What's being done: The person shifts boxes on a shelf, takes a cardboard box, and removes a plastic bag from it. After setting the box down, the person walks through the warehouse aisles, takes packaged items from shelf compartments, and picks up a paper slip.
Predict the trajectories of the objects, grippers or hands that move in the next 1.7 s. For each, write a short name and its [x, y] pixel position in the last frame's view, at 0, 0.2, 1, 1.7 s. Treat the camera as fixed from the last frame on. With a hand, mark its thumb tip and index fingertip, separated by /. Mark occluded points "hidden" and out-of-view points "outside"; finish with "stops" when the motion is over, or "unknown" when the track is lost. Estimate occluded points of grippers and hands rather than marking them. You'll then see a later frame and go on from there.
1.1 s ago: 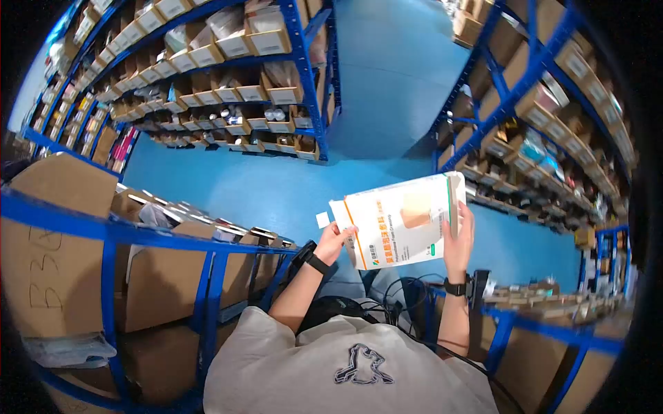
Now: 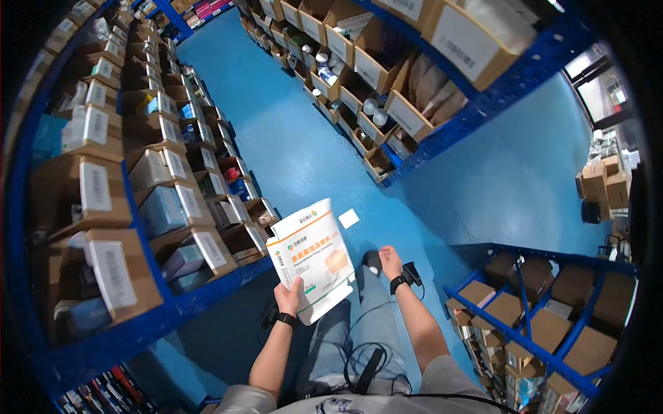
white and orange flat carton: [311, 259] [304, 239] [306, 214] [366, 214]
white paper slip: [349, 218] [349, 218] [348, 232] [407, 234]
left hand: [301, 280]/[300, 277] [299, 257]/[295, 257] [304, 233]/[302, 233] [343, 238]/[339, 235]
right hand: [379, 252]/[381, 249] [381, 243]/[382, 238] [352, 218]/[350, 212] [427, 228]/[428, 228]

